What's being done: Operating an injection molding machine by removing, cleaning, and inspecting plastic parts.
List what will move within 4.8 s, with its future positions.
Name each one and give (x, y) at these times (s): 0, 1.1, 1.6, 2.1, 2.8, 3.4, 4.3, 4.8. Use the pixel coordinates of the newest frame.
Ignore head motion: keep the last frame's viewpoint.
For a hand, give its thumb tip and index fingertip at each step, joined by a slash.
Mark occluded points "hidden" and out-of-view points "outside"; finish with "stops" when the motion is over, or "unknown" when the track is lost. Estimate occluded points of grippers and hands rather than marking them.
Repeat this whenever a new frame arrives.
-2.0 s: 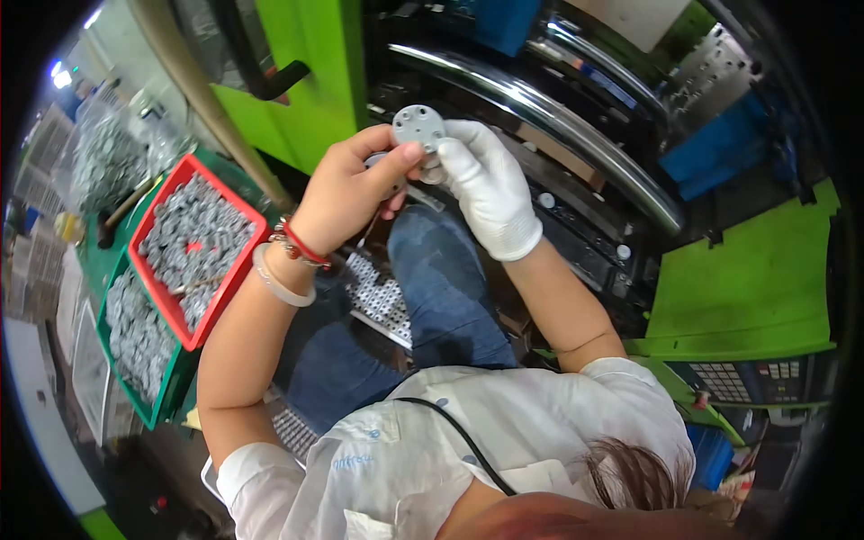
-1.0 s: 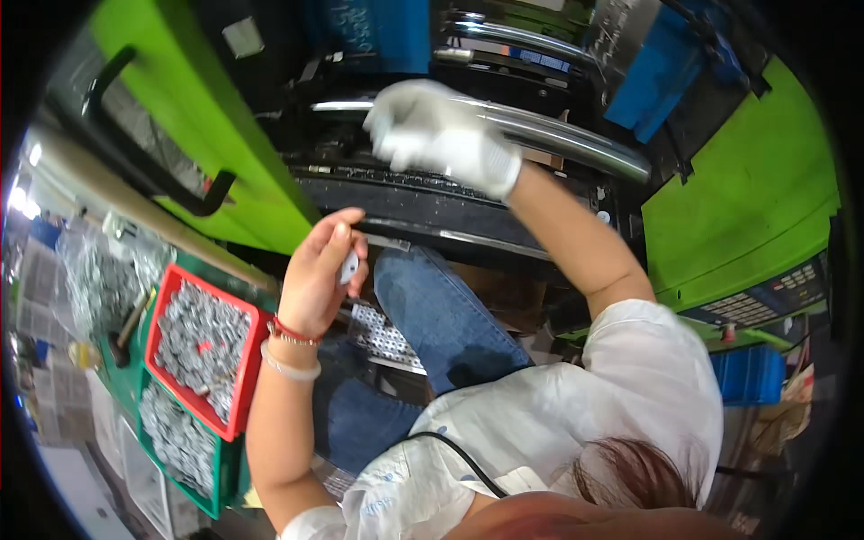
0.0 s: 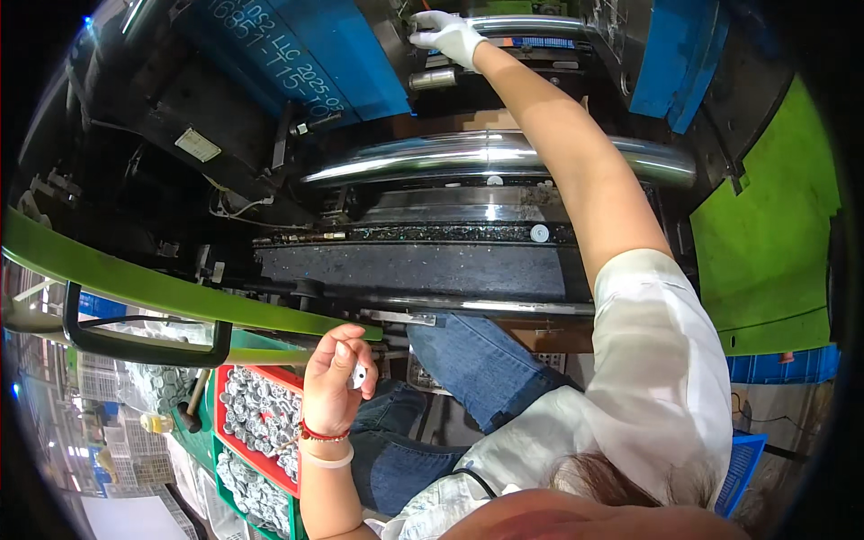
gray perforated plastic disc: (358, 374) (361, 370) (368, 371) (367, 355) (341, 329) (340, 310) hidden hidden
left hand: (338, 343)/(359, 329) (342, 340)/(361, 327) (348, 340)/(369, 327) (318, 316)/(371, 307) (300, 312)/(355, 305) (334, 322)/(359, 331) (343, 322)/(369, 312) (346, 317)/(374, 310)
right hand: (410, 37)/(412, 20) (404, 31)/(401, 27) (408, 33)/(402, 27) (367, 166)/(355, 149) (356, 327)/(346, 317) (350, 312)/(325, 286) (434, 16)/(438, 13) (415, 11)/(414, 9)

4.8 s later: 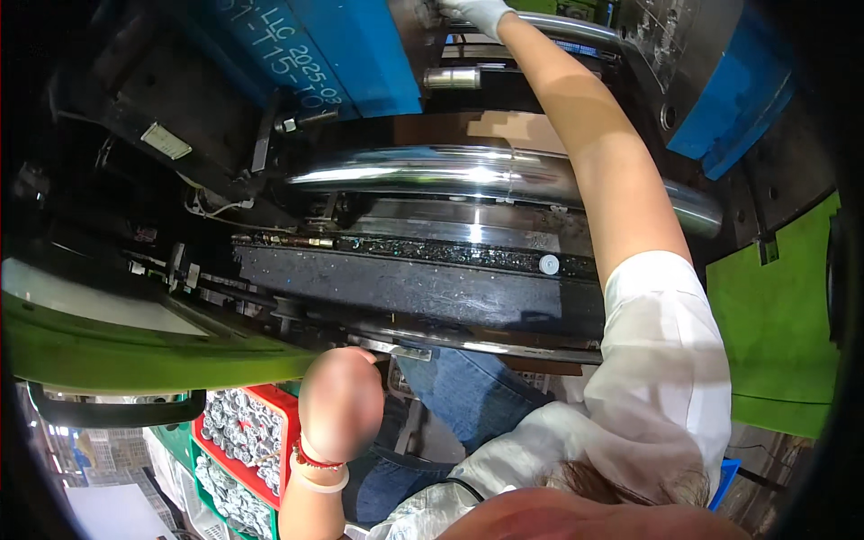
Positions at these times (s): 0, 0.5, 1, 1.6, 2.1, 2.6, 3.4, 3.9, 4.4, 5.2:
yellow and blue mallet: hidden hidden hidden hidden hidden (662, 439) (666, 434) (622, 355) outside outside
left hand: (337, 368)/(369, 357) (340, 366)/(367, 355) (352, 367)/(378, 355) (326, 423)/(341, 406) (240, 489)/(232, 486) (306, 411)/(301, 385) (340, 421)/(334, 404) (346, 423)/(340, 405) (345, 430)/(339, 415) (347, 425)/(347, 413)
right hand: outside outside (437, 2)/outside (494, 16)/(470, 10) (569, 375)/(552, 357) (635, 453)/(637, 452) (639, 432)/(648, 427) (609, 395)/(608, 379) outside outside

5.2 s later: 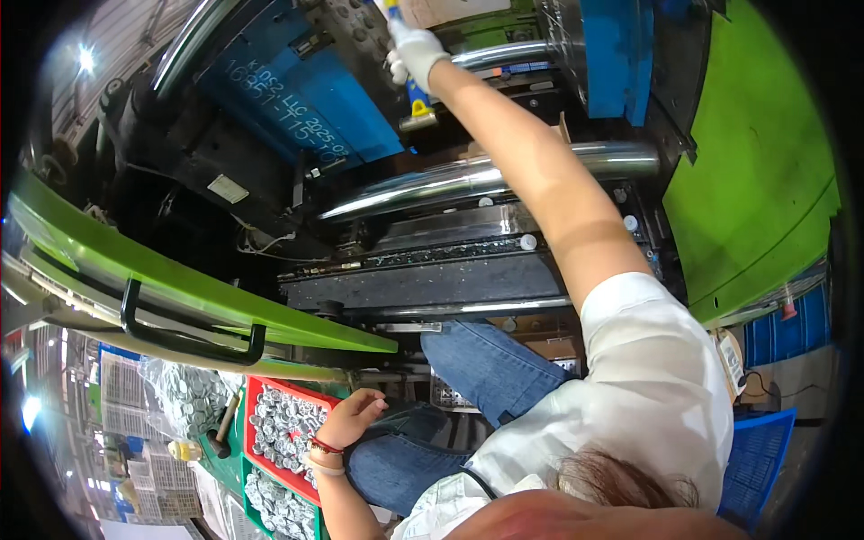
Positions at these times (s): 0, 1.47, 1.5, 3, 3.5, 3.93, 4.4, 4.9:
yellow and blue mallet: (405, 47) (421, 33) (414, 34) (415, 22) (441, 51) (436, 59) (448, 46) (469, 39)
right hand: (392, 20)/(388, 45) outside/(430, 5) outside/(417, 8) outside/(399, 17) (429, 30)/(428, 51) (433, 22)/(421, 47) (443, 29)/(429, 49) (463, 22)/(446, 39)

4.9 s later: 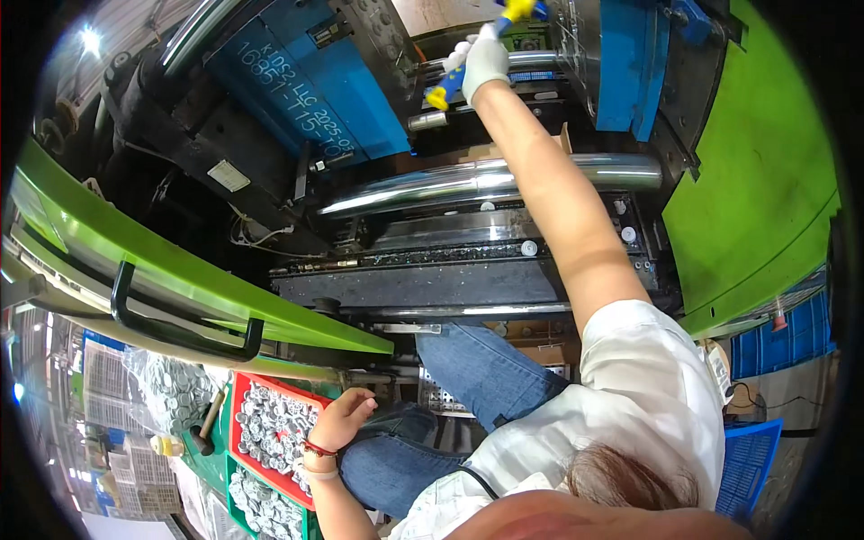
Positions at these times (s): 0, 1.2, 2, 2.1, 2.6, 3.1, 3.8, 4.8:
yellow and blue mallet: (486, 43) (453, 73) (422, 51) (450, 38) (463, 36) (477, 47) (448, 46) (494, 59)
right hand: (482, 27)/(463, 42) (447, 53)/(442, 70) (415, 34)/(410, 51) (447, 21)/(441, 39) (459, 18)/(449, 30) (466, 30)/(453, 42) (439, 27)/(435, 43) (475, 47)/(472, 54)

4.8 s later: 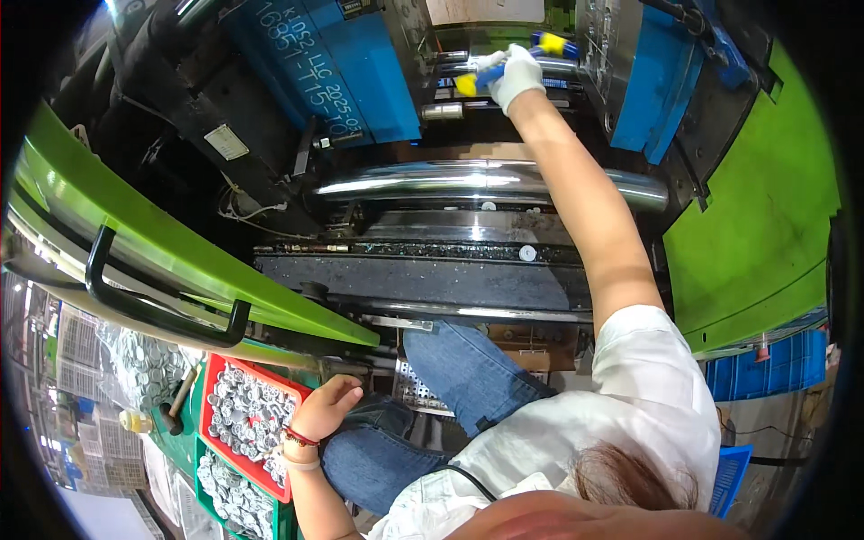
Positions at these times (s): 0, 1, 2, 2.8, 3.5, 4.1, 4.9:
yellow and blue mallet: (520, 61) (561, 184) (692, 446) (750, 444) hidden hidden hidden
green sliding safety door with black handle: (170, 270) (175, 237) (352, 297) (630, 333) (378, 295) stops
left hand: (358, 391)/(358, 383) (207, 267)/(201, 269) (314, 312)/(304, 284) (724, 416)/(765, 334) (345, 407)/(340, 393) (352, 415)/(348, 401) (349, 415)/(344, 404)
right hand: (505, 46)/(501, 53) (541, 154)/(536, 147) (626, 409)/(631, 409) (628, 393)/(633, 382) (543, 352)/(541, 343) (545, 372)/(544, 367) (573, 399)/(573, 397)

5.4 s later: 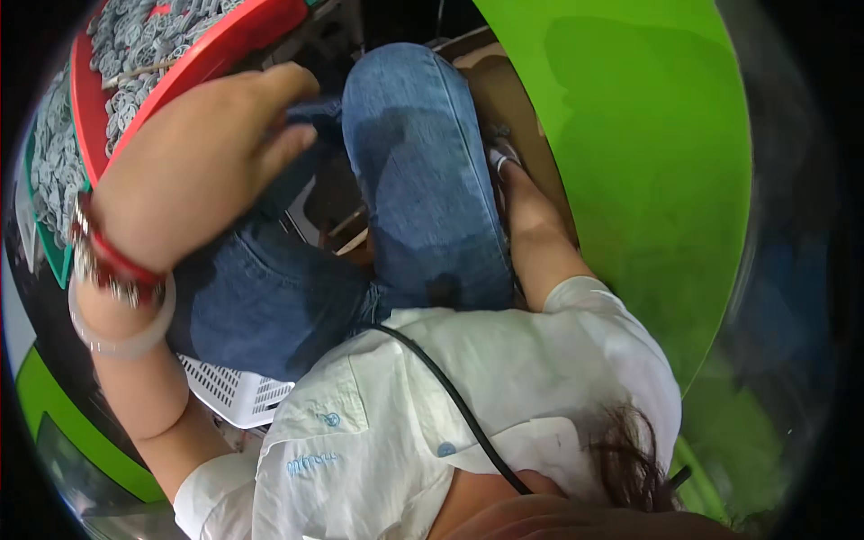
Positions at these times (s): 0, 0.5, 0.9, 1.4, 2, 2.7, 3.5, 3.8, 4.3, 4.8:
handful of gray plastic parts: hidden hidden hidden hidden (447, 108) (243, 353) hidden hidden hidden hidden
left hand: (295, 135)/(303, 93) (323, 192)/(330, 144) (318, 208)/(343, 137) (317, 189)/(330, 135) (282, 213)/(301, 136) (232, 353)/(237, 345) (176, 320)/(170, 305) (122, 321)/(108, 253) (124, 341)/(106, 280) (119, 350)/(105, 297)
right hand: (492, 148)/(498, 145) (491, 136)/(506, 134) (468, 99)/(475, 102) (469, 90)/(480, 89) (449, 73)/(432, 60) (403, 218)/(383, 185) (533, 212)/(527, 193) (539, 207)/(540, 204) (528, 193)/(531, 194) (529, 201)/(536, 200)

